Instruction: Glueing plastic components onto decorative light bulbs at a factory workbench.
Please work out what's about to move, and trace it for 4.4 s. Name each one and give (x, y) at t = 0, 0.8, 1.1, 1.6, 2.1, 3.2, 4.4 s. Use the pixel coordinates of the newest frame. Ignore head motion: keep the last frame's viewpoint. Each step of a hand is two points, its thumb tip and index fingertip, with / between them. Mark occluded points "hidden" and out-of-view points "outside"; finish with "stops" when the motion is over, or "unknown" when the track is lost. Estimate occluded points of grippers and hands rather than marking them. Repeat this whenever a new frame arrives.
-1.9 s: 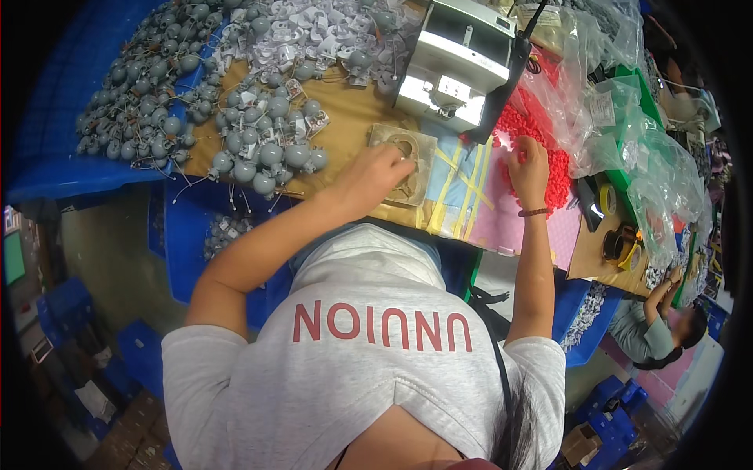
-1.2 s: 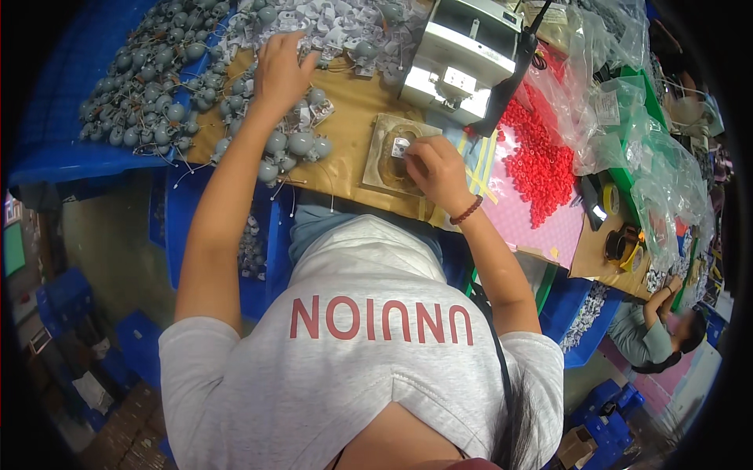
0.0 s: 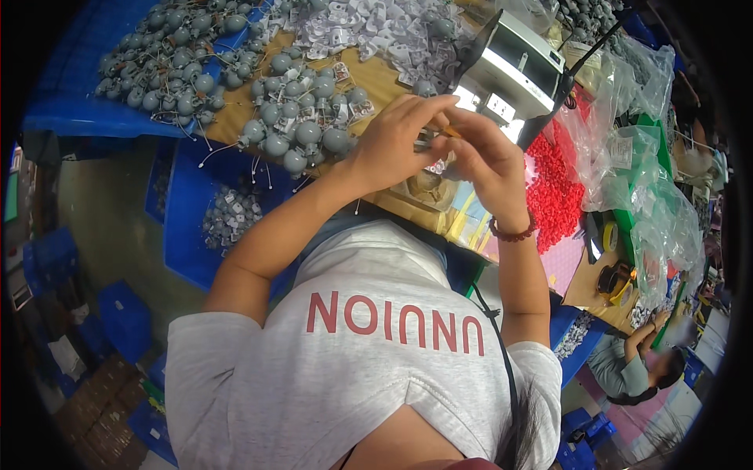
grey plastic bulb with cord: (428, 136) (415, 182) (417, 175) hidden hidden hidden hidden
left hand: (442, 152)/(454, 96) (425, 194)/(423, 168) (425, 188)/(420, 164) (416, 184)/(433, 160) (417, 181)/(435, 165) (431, 169)/(439, 154) (431, 169)/(438, 152)
right hand: (453, 144)/(444, 119) (439, 182)/(436, 166) (440, 187)/(436, 171) (447, 186)/(436, 170) (471, 192)/(475, 176) (463, 154)/(485, 132) (505, 91)/(516, 90)

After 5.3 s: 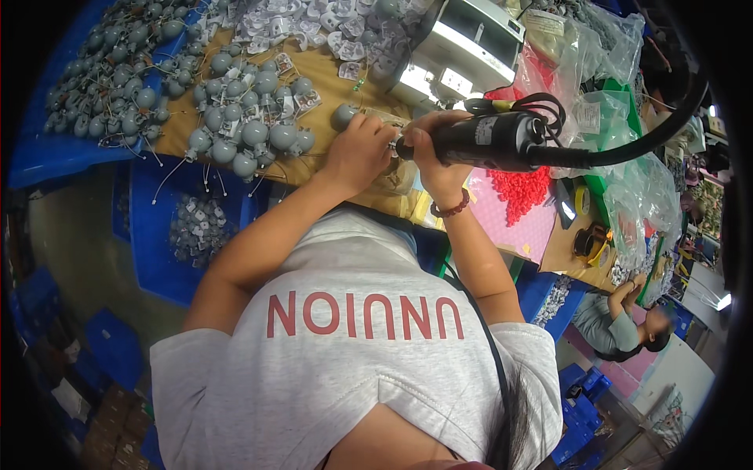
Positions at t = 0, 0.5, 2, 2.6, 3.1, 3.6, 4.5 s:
black electric screwdriver: (476, 141) (468, 119) (501, 94) stops
grey plastic bulb with cord: hidden hidden (413, 149) (241, 88) hidden hidden hidden
small white plastic housing: hidden hidden hidden hidden hidden (392, 88) (388, 143)
left hand: (386, 152)/(393, 135) (385, 152)/(390, 132) (402, 168)/(404, 147) (252, 96)/(248, 71) (339, 77)/(340, 62) (378, 94)/(384, 84) (369, 122)/(366, 95)
right hand: (407, 134)/(420, 124) (405, 127)/(422, 114) (439, 109)/(422, 115) (470, 130)/(459, 126) (495, 145)/(496, 136) (498, 149)/(496, 146) (392, 157)/(395, 151)

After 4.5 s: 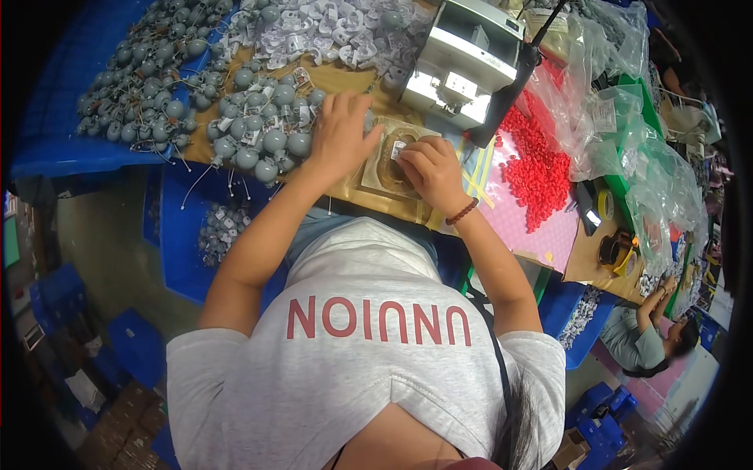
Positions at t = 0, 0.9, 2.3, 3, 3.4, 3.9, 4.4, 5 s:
black electric screwdriver: (506, 96) (506, 96) (506, 96) (506, 96) (506, 96) (506, 96) (504, 94) (551, 61)
grey plastic bulb with cord: (367, 121) (377, 172) hidden (414, 144) (406, 141) (407, 139) (408, 144) hidden
left hand: (380, 130)/(375, 104) (390, 129)/(407, 137) (386, 175)/(403, 155) (383, 175)/(397, 159) (385, 172)/(397, 159) (388, 170)/(395, 155) (399, 161)/(409, 140) (400, 160)/(406, 141)
right hand: (403, 162)/(406, 156) (417, 159)/(421, 127) (449, 180)/(449, 156) (422, 151)/(418, 130) (412, 152)/(419, 137) (405, 159)/(407, 152) (507, 100)/(520, 91) (498, 42)/(529, 31)

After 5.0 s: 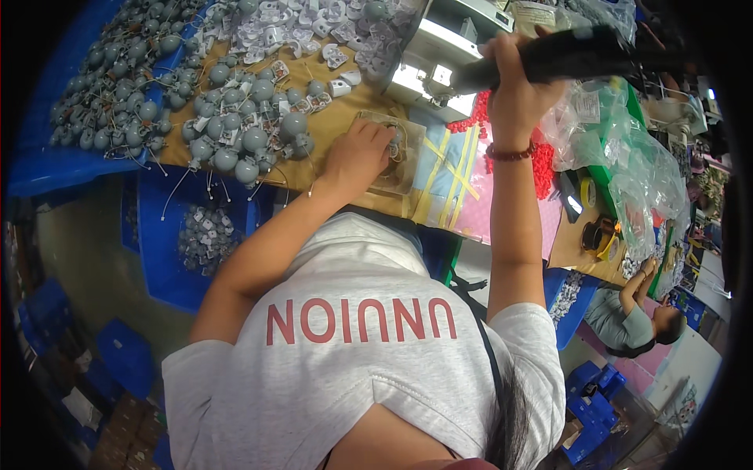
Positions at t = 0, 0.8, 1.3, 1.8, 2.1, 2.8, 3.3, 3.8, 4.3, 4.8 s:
black electric screwdriver: (547, 59) (474, 90) (470, 133) (460, 135) (463, 115) (493, 85) stops
grey plastic bulb with cord: hidden hidden hidden hidden hidden (392, 142) (389, 143) (396, 137) (237, 101) hidden
left hand: (385, 154)/(391, 135) (384, 153)/(389, 134) (383, 154)/(389, 136) (384, 152)/(388, 138) (383, 153)/(387, 133) (385, 156)/(389, 135) (383, 156)/(390, 136) (390, 161)/(386, 129) (245, 106)/(242, 86) (338, 82)/(341, 64)
right hand: (494, 37)/(525, 27) (415, 96)/(422, 91) (399, 136)/(406, 122) (391, 137)/(398, 129) (404, 129)/(410, 120) (401, 132)/(400, 127) (403, 102)/(402, 103) (443, 106)/(429, 97) (497, 140)/(496, 134) (501, 137)/(500, 133)

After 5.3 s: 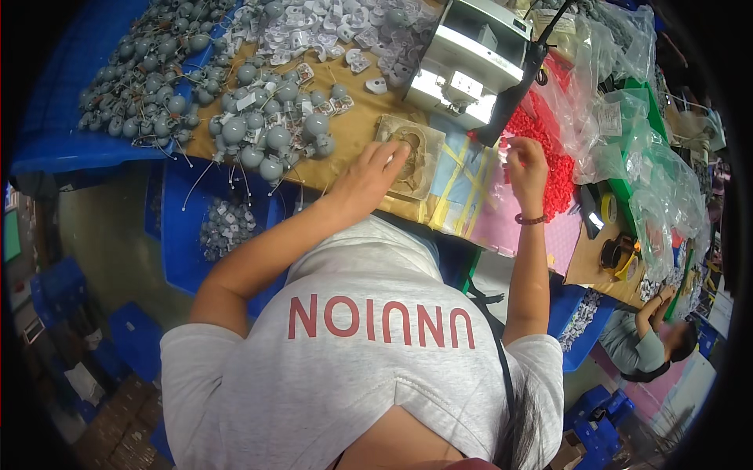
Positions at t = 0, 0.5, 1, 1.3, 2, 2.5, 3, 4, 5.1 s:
grey plastic bulb with cord: (398, 18) (398, 18) (393, 18) (391, 10) (366, 151) (382, 170) (400, 156) (438, 128) hidden
small white plastic housing: (389, 115) (411, 155) (403, 148) (406, 149) (406, 149) (404, 147) (405, 141) (407, 148) (412, 153)
tiny red plastic piece: (509, 143) (418, 153) (409, 152) (404, 151) (404, 151) hidden hidden hidden hidden
left hand: (383, 174)/(410, 146) (402, 162)/(408, 153) (395, 30)/(378, 16) (406, 20)/(381, 3) (384, 167)/(371, 137) (380, 181)/(385, 157) (379, 171)/(396, 145) (393, 169)/(404, 155) (403, 157)/(413, 138)
right hand: (510, 151)/(509, 141) (423, 161)/(426, 154) (407, 164)/(406, 155) (417, 159)/(422, 138) (421, 161)/(418, 155) (413, 167)/(405, 153) (413, 179)/(405, 157) (439, 142)/(446, 126) (510, 97)/(521, 91)

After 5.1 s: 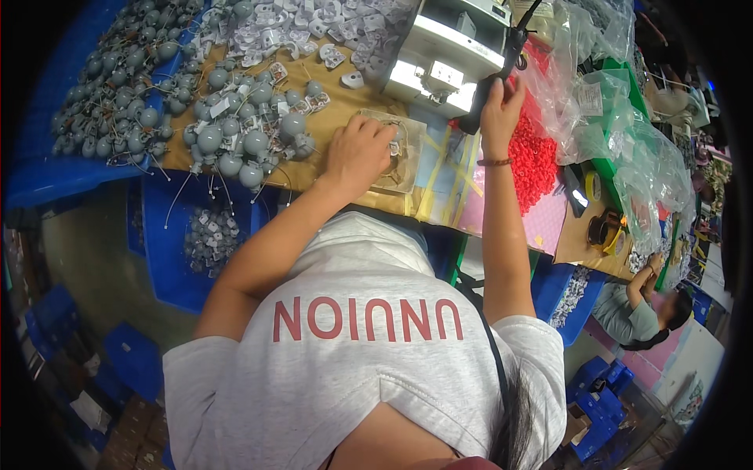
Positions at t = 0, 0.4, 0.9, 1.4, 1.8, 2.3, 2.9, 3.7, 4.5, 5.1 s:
black electric screwdriver: (494, 80) (572, 98) (490, 38) (475, 88) (476, 131) (458, 115) (495, 79) stops
small white plastic housing: hidden hidden hidden hidden hidden hidden hidden hidden (330, 46) (394, 148)
left hand: (385, 153)/(394, 133) (385, 154)/(392, 135) (386, 153)/(392, 132) (387, 154)/(388, 133) (385, 152)/(391, 135) (384, 151)/(389, 132) (387, 155)/(393, 132) (385, 155)/(390, 133) (318, 56)/(327, 39) (390, 157)/(384, 148)
right hand: (491, 85)/(500, 78) (526, 65)/(561, 58) (444, 42)/(457, 33) (409, 103)/(432, 74) (403, 132)/(410, 129) (401, 125)/(414, 111) (440, 125)/(443, 114) (407, 101)/(404, 101) (499, 146)/(497, 139) (492, 137)/(491, 129)

